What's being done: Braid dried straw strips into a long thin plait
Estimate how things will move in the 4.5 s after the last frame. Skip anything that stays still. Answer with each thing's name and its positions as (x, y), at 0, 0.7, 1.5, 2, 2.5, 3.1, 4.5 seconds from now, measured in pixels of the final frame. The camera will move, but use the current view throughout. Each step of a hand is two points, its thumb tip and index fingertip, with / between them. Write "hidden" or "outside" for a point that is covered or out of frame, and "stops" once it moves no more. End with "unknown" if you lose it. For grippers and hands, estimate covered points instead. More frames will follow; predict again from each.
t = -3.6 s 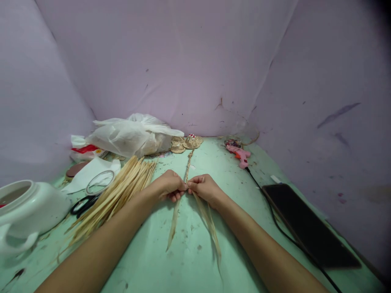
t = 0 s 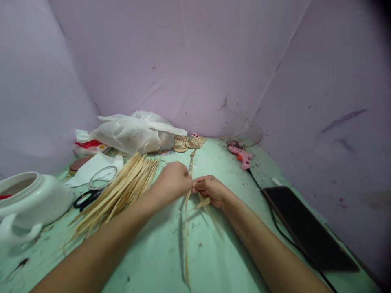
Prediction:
braided straw plait: (190, 177) (190, 178) (192, 180) (190, 179) (189, 183) (188, 184) (192, 187)
right hand: (192, 190)/(192, 190) (191, 188)/(192, 191) (198, 197)/(196, 193) (186, 213)/(183, 211) (196, 185)/(195, 186) (189, 192)/(190, 193) (192, 194)/(191, 192)

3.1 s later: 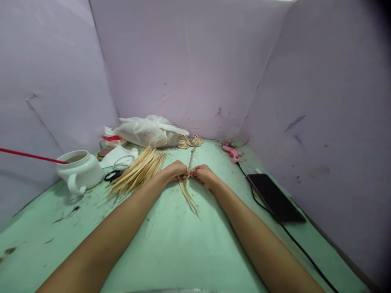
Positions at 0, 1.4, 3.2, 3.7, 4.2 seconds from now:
left hand: (189, 176)/(185, 177) (190, 170)/(190, 171) (188, 176)/(186, 174) (189, 174)/(185, 172) (187, 176)/(186, 175)
right hand: (191, 174)/(191, 175) (193, 175)/(191, 174) (189, 183)/(187, 180) (191, 170)/(190, 172) (190, 175)/(191, 176)

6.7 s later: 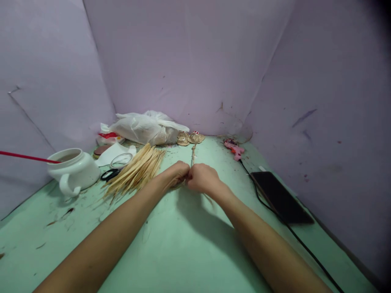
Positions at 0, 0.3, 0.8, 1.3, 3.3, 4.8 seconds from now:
left hand: (189, 176)/(187, 172) (191, 173)/(188, 172) (192, 174)/(191, 175) (187, 173)/(186, 175) (189, 177)/(186, 174) (189, 167)/(187, 170)
right hand: (189, 181)/(190, 178) (192, 171)/(191, 174) (193, 172)/(194, 175) (191, 173)/(192, 174) (190, 187)/(190, 187) (192, 176)/(191, 176)

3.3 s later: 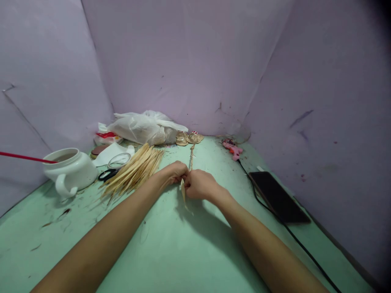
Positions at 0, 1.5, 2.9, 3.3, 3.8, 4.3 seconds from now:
left hand: (187, 177)/(185, 174) (187, 167)/(186, 169) (187, 178)/(185, 176) (190, 178)/(186, 176) (187, 177)/(186, 179) (188, 174)/(186, 177)
right hand: (189, 187)/(188, 187) (191, 176)/(190, 176) (184, 187)/(185, 187) (194, 172)/(191, 174) (191, 178)/(192, 180) (193, 177)/(193, 176)

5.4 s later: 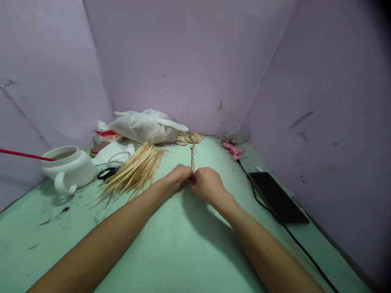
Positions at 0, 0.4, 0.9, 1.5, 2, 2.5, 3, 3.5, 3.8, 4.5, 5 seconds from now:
right hand: (195, 184)/(195, 182) (200, 167)/(201, 171) (194, 178)/(195, 181) (192, 178)/(192, 180) stops

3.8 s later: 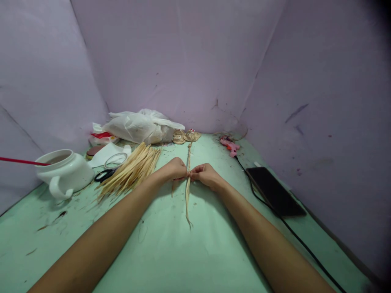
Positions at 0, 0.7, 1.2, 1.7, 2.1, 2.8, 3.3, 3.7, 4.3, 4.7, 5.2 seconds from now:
single dried straw strip: hidden hidden (152, 176) (161, 184) (163, 187) (157, 193) (162, 192) (166, 190) (165, 191) (164, 195) (173, 211)
left hand: (186, 177)/(185, 178) (154, 160)/(153, 160) (162, 168)/(161, 167) (177, 172)/(179, 173) (184, 175)/(183, 175) (188, 174)/(186, 175) (189, 176)/(190, 177) (187, 173)/(187, 174) (188, 174)/(186, 176) (189, 177)/(185, 176) (187, 178)/(186, 176)

